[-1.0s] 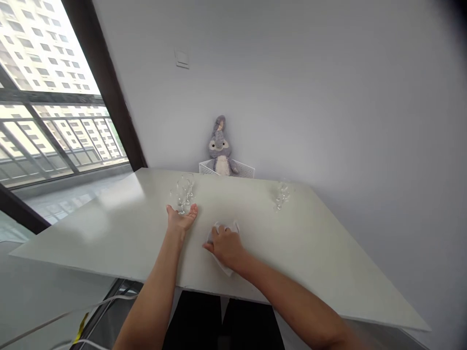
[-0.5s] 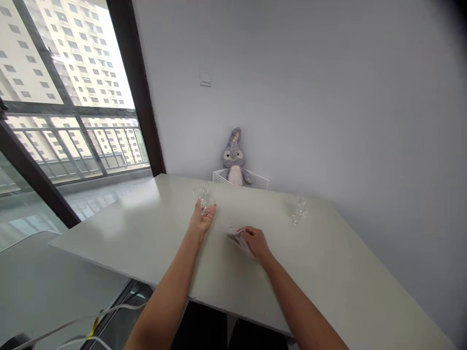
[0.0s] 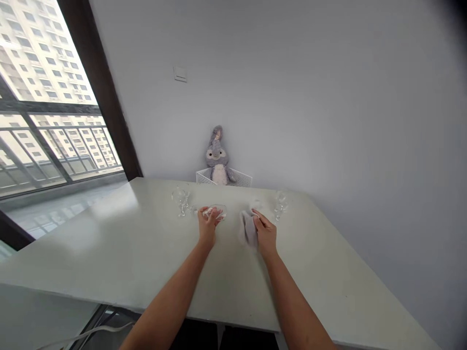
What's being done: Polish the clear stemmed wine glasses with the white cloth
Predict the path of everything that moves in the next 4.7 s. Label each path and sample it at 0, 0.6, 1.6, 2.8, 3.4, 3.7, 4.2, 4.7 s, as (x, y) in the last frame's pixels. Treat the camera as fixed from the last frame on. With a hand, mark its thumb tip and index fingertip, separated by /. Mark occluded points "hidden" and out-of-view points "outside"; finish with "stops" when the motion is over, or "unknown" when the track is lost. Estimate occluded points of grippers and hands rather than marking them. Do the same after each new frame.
white cloth: (249, 225) (233, 233) (229, 237) (245, 245) (245, 228) (245, 223) (235, 221) (231, 234)
clear stemmed wine glass: (214, 213) (218, 216) (227, 223) (243, 229) (243, 229) (247, 234) (236, 215) (223, 224)
left hand: (214, 209)/(209, 209) (220, 215)/(216, 214) (230, 225)/(234, 215) (235, 234)/(238, 225) (237, 236)/(235, 237) (239, 238)/(241, 230) (229, 225)/(230, 216) (226, 216)/(224, 212)
right hand: (256, 217)/(252, 211) (244, 221)/(238, 213) (236, 228)/(233, 233) (247, 238)/(246, 240) (244, 247)/(239, 231) (250, 218)/(250, 229) (233, 220)/(232, 220) (229, 230)/(230, 233)

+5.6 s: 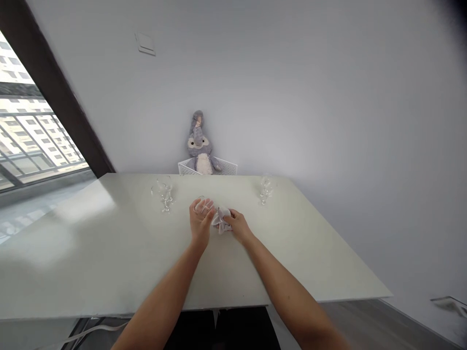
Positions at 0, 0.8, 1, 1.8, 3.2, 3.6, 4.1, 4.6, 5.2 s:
white cloth: (222, 221) (211, 239) (211, 239) (211, 239) (211, 245) (248, 229) (220, 218) (238, 231) (239, 265)
clear stemmed wine glass: (207, 211) (231, 214) (261, 200) (271, 202) stops
clear stemmed wine glass: (162, 197) (162, 197) (162, 197) (162, 197) (162, 197) (204, 200) (214, 210) (227, 220) (225, 232)
left hand: (211, 210)/(201, 201) (235, 230)/(219, 205) (227, 219)/(215, 201) (225, 217)/(218, 203) (153, 198)/(163, 197) (199, 200)/(198, 195) (213, 210)/(214, 202) (227, 217)/(230, 211) (229, 236)/(232, 220)
right hand: (223, 216)/(220, 212) (229, 213)/(229, 214) (252, 208)/(251, 210) (266, 215)/(266, 210) (217, 229)/(219, 232) (251, 201)/(251, 199) (219, 222)/(215, 211) (228, 237)/(223, 226) (236, 240)/(227, 232)

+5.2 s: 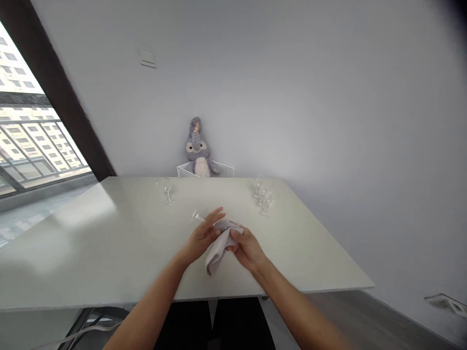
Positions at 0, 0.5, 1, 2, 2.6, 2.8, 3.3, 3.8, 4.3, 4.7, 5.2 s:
white cloth: (221, 243) (228, 252) (236, 244) (232, 199) (221, 194) (219, 197) (208, 203) (214, 209) (215, 213) (216, 213) (211, 231)
clear stemmed wine glass: (217, 226) (213, 228) (230, 224) (224, 203) (216, 201) (218, 200) (209, 193) (203, 201) (204, 203) (197, 198) (188, 197)
left hand: (221, 230)/(224, 216) (222, 232)/(227, 220) (212, 233)/(218, 220) (216, 208)/(215, 216) (216, 211)/(214, 213) (213, 208)/(212, 204) (207, 210)/(211, 206) (210, 203)/(209, 200) (210, 203)/(209, 201) (205, 201)/(199, 196) (198, 199)/(188, 194)
right hand: (227, 233)/(219, 227) (230, 231)/(220, 232) (240, 229)/(236, 226) (239, 206)/(227, 202) (215, 206)/(211, 204) (220, 187)/(216, 192) (210, 199)/(210, 198) (214, 215)/(214, 210) (217, 220)/(215, 215) (214, 212)/(216, 208) (208, 214)/(213, 208)

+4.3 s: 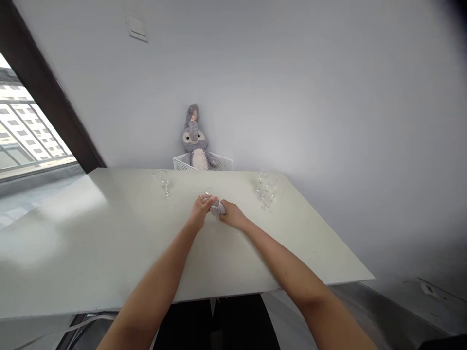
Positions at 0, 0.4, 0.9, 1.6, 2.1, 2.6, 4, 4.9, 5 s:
white cloth: (218, 209) (219, 208) (216, 229) (216, 229) (216, 229) (216, 229) (221, 218) (220, 219) (219, 222)
clear stemmed wine glass: (208, 199) (201, 194) (192, 194) (280, 210) (283, 210) (282, 205) stops
clear stemmed wine glass: (164, 185) (164, 185) (164, 185) (164, 185) (164, 185) (164, 185) (215, 200) (219, 203) (218, 203)
left hand: (214, 199)/(211, 196) (209, 196)/(201, 191) (202, 195)/(190, 190) (222, 205)/(219, 194) (216, 201)/(213, 193) (174, 196)/(166, 196) (216, 203)/(215, 192) stops
right hand: (220, 216)/(218, 210) (216, 208)/(218, 203) (212, 210)/(217, 204) (273, 218)/(271, 224) (275, 222)/(272, 217) (244, 209)/(243, 211) (223, 207)/(218, 202) (227, 206)/(222, 208) (222, 212)/(219, 212)

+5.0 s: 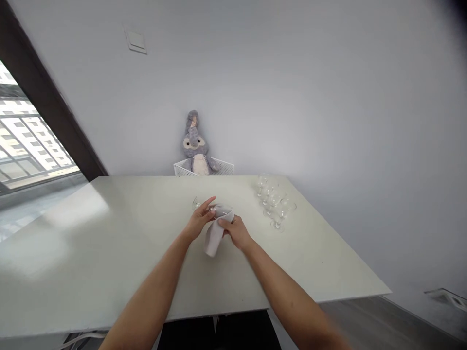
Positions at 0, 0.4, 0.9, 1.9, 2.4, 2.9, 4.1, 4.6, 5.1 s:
white cloth: (217, 231) (219, 229) (222, 226) (231, 206) (240, 226) (226, 226) (225, 241) (219, 226) (213, 240)
clear stemmed wine glass: (216, 211) (217, 211) (224, 210) (218, 210) (232, 213) (232, 205) (217, 211) (206, 206) (210, 210)
left hand: (214, 210)/(216, 199) (217, 213)/(219, 201) (214, 211)/(216, 203) (210, 216)/(208, 213) (227, 221)/(225, 208) (227, 218)/(226, 207) (220, 214)/(215, 203) (211, 207)/(203, 199) (217, 212)/(206, 201)
right hand: (220, 221)/(218, 220) (227, 214)/(222, 217) (228, 213)/(229, 218) (225, 219)/(225, 203) (240, 204)/(234, 210) (226, 213)/(223, 214) (224, 226)/(224, 222) (223, 212)/(218, 216) (211, 231)/(207, 218)

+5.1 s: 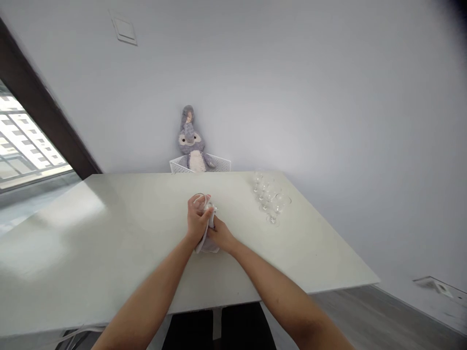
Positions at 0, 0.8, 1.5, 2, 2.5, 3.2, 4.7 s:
white cloth: (208, 236) (209, 248) (209, 248) (207, 241) (246, 282) (233, 270) (237, 275)
clear stemmed wine glass: (204, 206) (237, 213) (295, 224) (296, 226) (296, 226) (296, 226) (238, 213)
left hand: (212, 208)/(201, 198) (231, 234)/(221, 204) (217, 220)/(218, 202) (212, 224)/(205, 209) (237, 252)/(250, 232) (244, 270)/(245, 251) (240, 226)/(237, 218)
right hand: (207, 227)/(202, 215) (232, 215)/(231, 216) (282, 230)/(284, 241) (296, 251)/(292, 247) (259, 261)/(250, 234) (255, 274)/(242, 264) (278, 222)/(279, 213)

